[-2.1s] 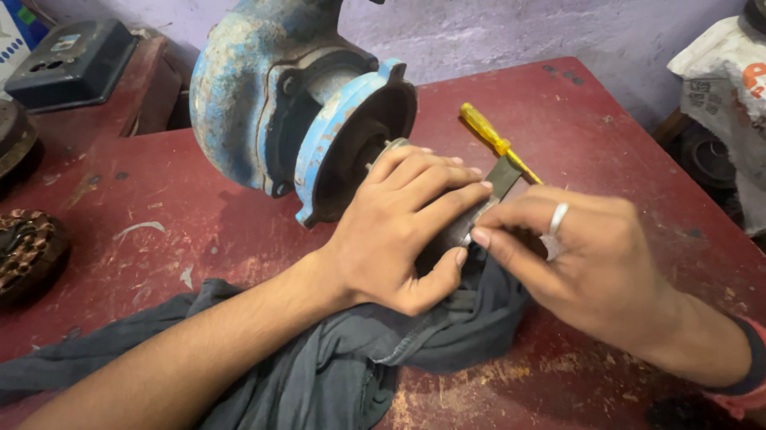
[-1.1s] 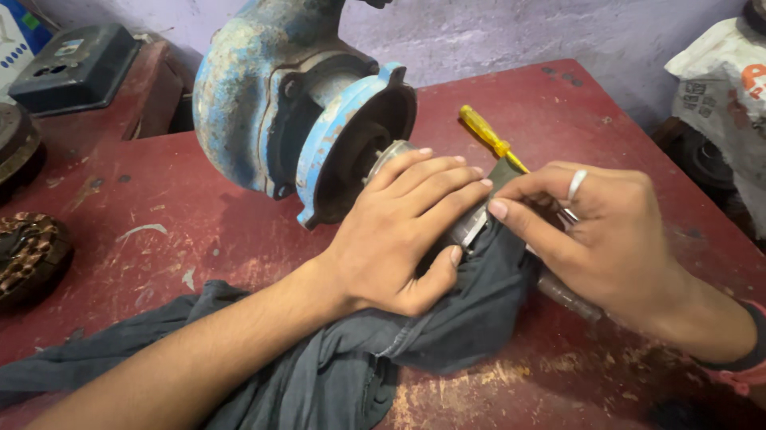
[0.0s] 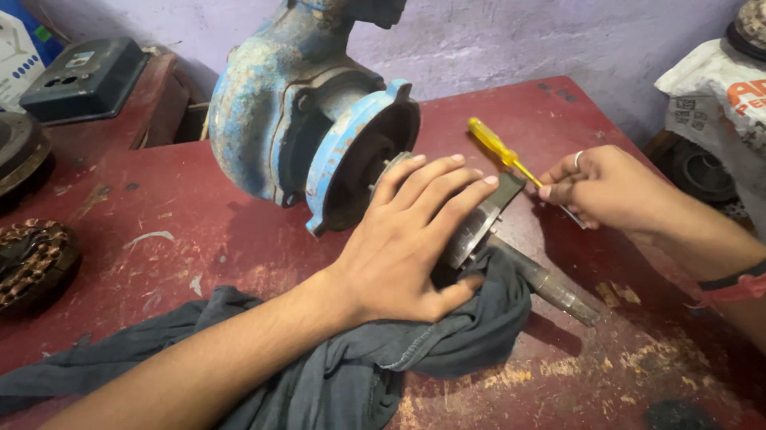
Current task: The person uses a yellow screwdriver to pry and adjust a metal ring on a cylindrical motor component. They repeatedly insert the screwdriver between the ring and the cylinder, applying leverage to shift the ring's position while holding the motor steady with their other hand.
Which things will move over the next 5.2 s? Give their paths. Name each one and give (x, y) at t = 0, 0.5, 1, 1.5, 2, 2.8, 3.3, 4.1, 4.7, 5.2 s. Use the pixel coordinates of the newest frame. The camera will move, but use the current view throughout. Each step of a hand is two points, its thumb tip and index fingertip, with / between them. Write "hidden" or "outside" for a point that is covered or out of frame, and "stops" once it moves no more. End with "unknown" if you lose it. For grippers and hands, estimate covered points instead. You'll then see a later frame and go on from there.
yellow screwdriver: (517, 165) (628, 116) (617, 117) (612, 122) (610, 130) (618, 137) (632, 127) (638, 126) stops
left hand: (475, 284)/(491, 180) (467, 278)/(482, 177) (466, 270)/(479, 184) (466, 271)/(482, 194) stops
right hand: (542, 188)/(542, 190) (573, 164)/(556, 161) (548, 165)/(534, 175) (553, 166)/(541, 175) (547, 172)/(539, 174) (548, 175)/(543, 175) (548, 173)/(545, 175) (548, 174)/(543, 181) (553, 177)/(549, 179) (547, 175)/(541, 185)

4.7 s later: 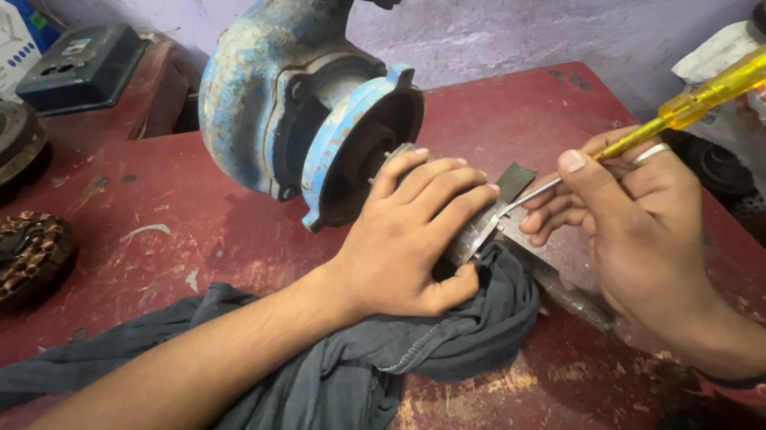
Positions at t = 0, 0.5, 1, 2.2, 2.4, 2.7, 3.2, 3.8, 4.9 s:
yellow screwdriver: (668, 119) (670, 119) (676, 138) hidden hidden hidden hidden hidden hidden
metal cylindrical rotor with shaft: (472, 229) (471, 231) (471, 227) (443, 206) (443, 206) (443, 206) (443, 206) (470, 225) (474, 227)
dark green sandpaper strip: (513, 183) (513, 183) (513, 183) (513, 183) (513, 183) (513, 183) (513, 201) hidden (533, 178)
left hand: (471, 270)/(489, 190) (470, 270)/(489, 190) (473, 273)/(491, 195) (287, 206)/(279, 165) (288, 212)/(278, 171) (286, 217)/(273, 178) (257, 256)/(235, 215) (503, 265)/(503, 190) (497, 264)/(484, 183)
right hand: (569, 171)/(565, 173) (563, 168)/(556, 179) (564, 194)/(566, 187) (506, 239)/(516, 239) (536, 186)/(547, 193) (529, 188)/(533, 188) (535, 220)/(509, 190) (522, 222)/(508, 202) (504, 256)/(508, 230)

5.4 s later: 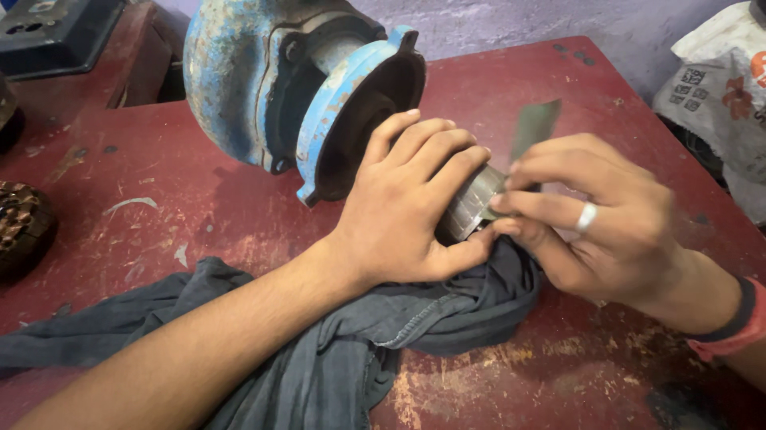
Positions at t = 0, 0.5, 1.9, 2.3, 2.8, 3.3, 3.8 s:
right hand: (497, 222)/(506, 203) (491, 217)/(504, 202) (520, 204)/(515, 202) (517, 201)/(505, 199) (516, 190)/(510, 191) (516, 196)/(508, 195) (523, 203)/(510, 203)

